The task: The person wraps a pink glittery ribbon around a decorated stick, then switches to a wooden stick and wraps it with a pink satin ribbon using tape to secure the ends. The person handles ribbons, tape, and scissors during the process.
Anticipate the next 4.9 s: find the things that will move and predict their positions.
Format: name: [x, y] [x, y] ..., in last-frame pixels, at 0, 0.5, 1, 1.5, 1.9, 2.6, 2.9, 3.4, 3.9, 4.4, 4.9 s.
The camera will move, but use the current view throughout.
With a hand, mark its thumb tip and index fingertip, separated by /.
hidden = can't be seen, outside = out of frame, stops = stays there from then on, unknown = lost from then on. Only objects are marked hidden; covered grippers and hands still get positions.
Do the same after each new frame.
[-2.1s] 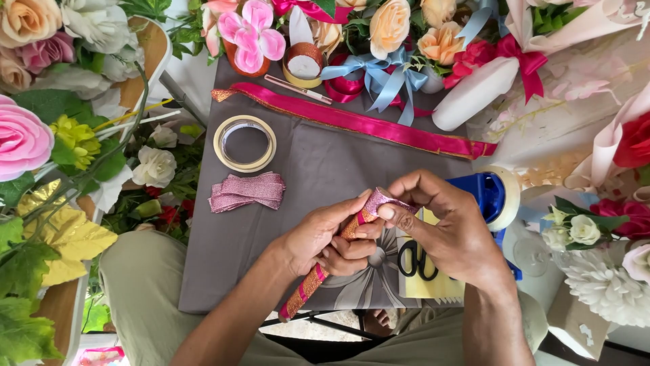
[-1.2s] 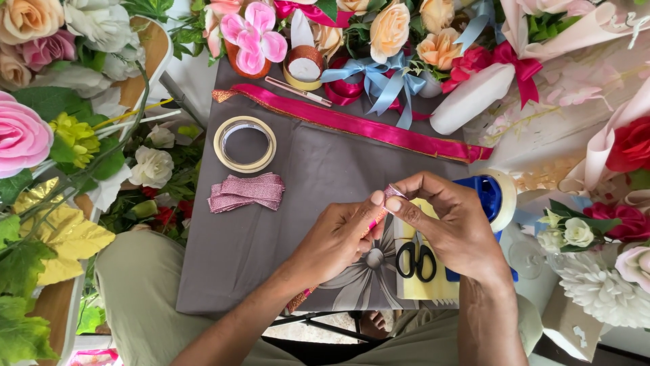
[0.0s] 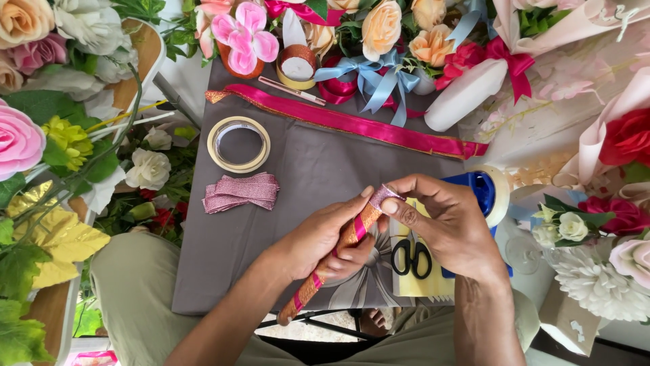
left hand: [368, 183]/[371, 235] [374, 188]/[380, 223] [363, 178]/[373, 221] [365, 180]/[356, 224] [367, 183]/[378, 233] [366, 182]/[367, 226] [364, 180]/[364, 225] [360, 185]/[363, 236] [376, 190]/[371, 240] [371, 188]/[361, 237] [373, 190]/[359, 239]
right hand: [379, 205]/[372, 197] [380, 195]/[379, 199] [379, 197]/[381, 206] [374, 200]/[376, 188] [379, 203]/[373, 196] [383, 196]/[387, 206] [383, 195]/[386, 203] [384, 198]/[377, 180] [382, 199]/[375, 189] [380, 198]/[384, 204] [385, 202]/[388, 209]

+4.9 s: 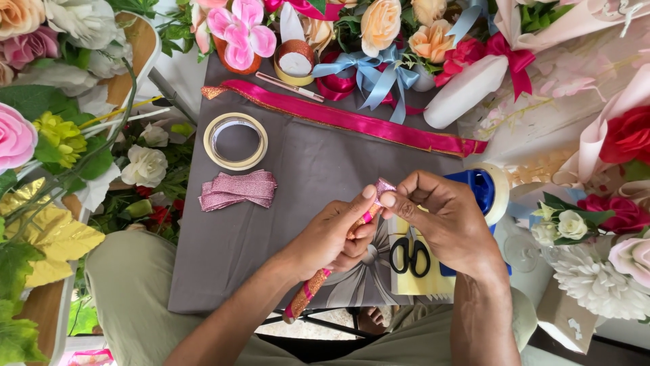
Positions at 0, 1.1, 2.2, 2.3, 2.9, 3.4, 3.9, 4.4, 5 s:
orange and magenta striped stick: [337, 253] [338, 259] [355, 274] [354, 274] [361, 278] [351, 265] [351, 263] [349, 266] [348, 275]
pink glitter ribbon strip: [385, 188] [391, 196] [407, 218] [408, 217] [412, 219] [398, 205] [397, 202] [403, 208] [410, 214]
left hand: [372, 186]/[358, 236] [383, 193]/[377, 239] [401, 219]/[383, 259] [401, 220]/[386, 259] [406, 224]/[388, 263] [395, 208]/[390, 249] [393, 206]/[394, 245] [395, 215]/[389, 253] [401, 218]/[391, 262]
right hand: [384, 199]/[388, 205] [424, 200]/[411, 192] [466, 294]/[462, 296] [467, 295]/[463, 298] [459, 292]/[452, 287] [413, 219]/[409, 224] [406, 213]/[403, 216] [407, 217]/[407, 213] [410, 217]/[402, 222]

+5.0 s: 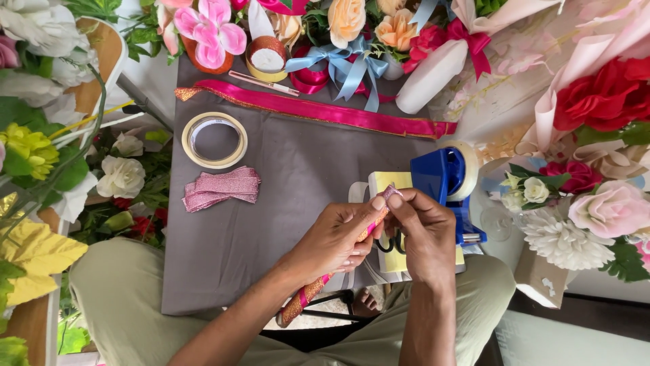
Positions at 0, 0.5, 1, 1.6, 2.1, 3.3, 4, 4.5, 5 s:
orange and magenta striped stick: [338, 256] [333, 242] [270, 182] [313, 236] [179, 178] [264, 200] [301, 208] [297, 211] [294, 214]
pink glitter ribbon strip: [391, 193] [363, 163] [208, 122] [249, 309] [188, 277] [244, 286] [270, 279] [249, 269] [226, 258]
pink glitter ribbon strip: hidden hidden hidden hidden [240, 186] [316, 166] [351, 159] [365, 191] [366, 194]
left hand: [382, 197]/[377, 239] [347, 164]/[362, 206] [180, 151]/[252, 149] [346, 198]/[371, 221] [146, 101]/[197, 112] [298, 142]/[294, 172] [345, 174]/[344, 178] [342, 174]/[348, 205] [346, 178]/[358, 191]
right hand: [392, 197]/[384, 202] [398, 195]/[380, 185] [328, 241]/[319, 235] [393, 152]/[355, 172] [245, 192]/[253, 173] [323, 180]/[327, 174] [355, 156]/[353, 151] [368, 189]/[374, 173] [370, 188]/[381, 173]

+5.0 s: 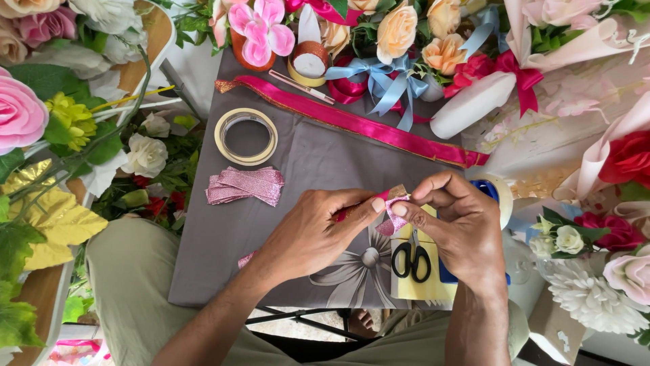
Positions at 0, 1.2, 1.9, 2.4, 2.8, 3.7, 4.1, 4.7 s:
orange and magenta striped stick: [321, 227] [311, 229] [298, 231] [307, 242] [301, 244] [288, 232] stops
pink glitter ribbon strip: [246, 261] [232, 252] [221, 254] [230, 263] [220, 255] [207, 224] [210, 226] [205, 227]
pink glitter ribbon strip: [393, 216] [390, 223] [380, 217] [388, 233] [386, 243] [367, 244] [366, 243] [373, 235]
left hand: [382, 199]/[388, 213] [377, 219]/[374, 229] [370, 219]/[339, 246] [379, 232]/[336, 258] [383, 243]/[351, 269] [366, 242]/[316, 250] [367, 240]/[316, 246] [363, 232]/[318, 244]
right hand: [398, 211]/[412, 197] [386, 224]/[387, 195] [472, 316]/[467, 319] [460, 304]/[455, 304] [472, 312]/[467, 311] [374, 244]/[374, 239] [370, 245]/[375, 240] [384, 229]/[365, 225]

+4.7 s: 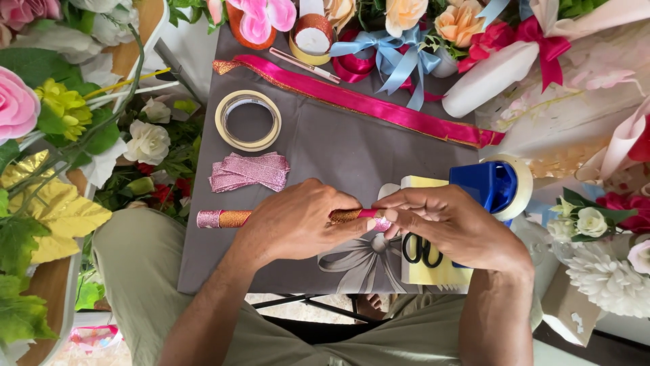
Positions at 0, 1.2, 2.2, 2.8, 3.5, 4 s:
orange and magenta striped stick: [295, 218] [294, 217] [337, 223] [344, 229] [349, 243] [353, 238]
pink glitter ribbon strip: [208, 219] [207, 222] [285, 278] [294, 287] [299, 307] [304, 295]
pink glitter ribbon strip: [383, 223] [380, 220] [401, 177] [401, 174] [401, 177] [409, 174]
left hand: [373, 220]/[326, 234] [371, 216]/[340, 230] [383, 161]/[376, 207] [385, 161]/[372, 211] [386, 165]/[383, 231] [402, 173]/[394, 225]
right hand: [395, 217]/[374, 213] [386, 207]/[376, 211] [401, 182]/[399, 188] [400, 181]/[399, 189] [401, 186]/[392, 167] [404, 185]/[400, 174]

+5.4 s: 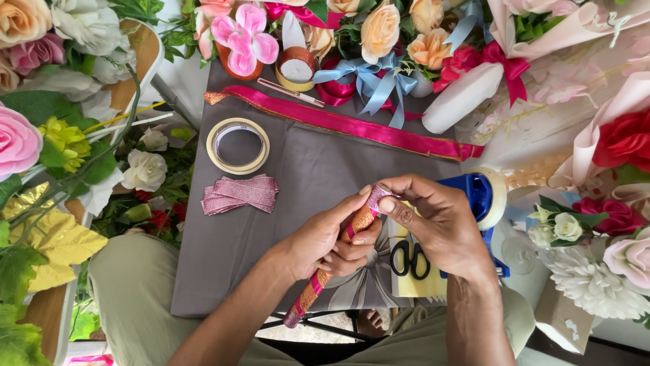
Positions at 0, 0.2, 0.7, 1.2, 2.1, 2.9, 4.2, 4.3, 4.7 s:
orange and magenta striped stick: [336, 257] [340, 244] [338, 244] [333, 244] [337, 251] [336, 246] [340, 250] [338, 249] [335, 248]
pink glitter ribbon strip: [291, 319] [295, 298] [293, 299] [288, 302] [292, 310] [294, 308] [295, 310] [292, 309] [289, 311]
left hand: [367, 183]/[358, 239] [376, 187]/[373, 237] [376, 186]/[368, 235] [364, 177]/[354, 230] [368, 183]/[367, 235] [364, 179]/[358, 229] [375, 187]/[374, 237] [377, 185]/[373, 236] [368, 181]/[364, 229]
right hand: [380, 204]/[372, 187] [386, 200]/[382, 187] [381, 195]/[378, 190] [381, 197]/[384, 203] [382, 201]/[374, 187] [382, 194]/[385, 202] [382, 198]/[377, 191] [381, 198]/[377, 193] [380, 196]/[385, 203]

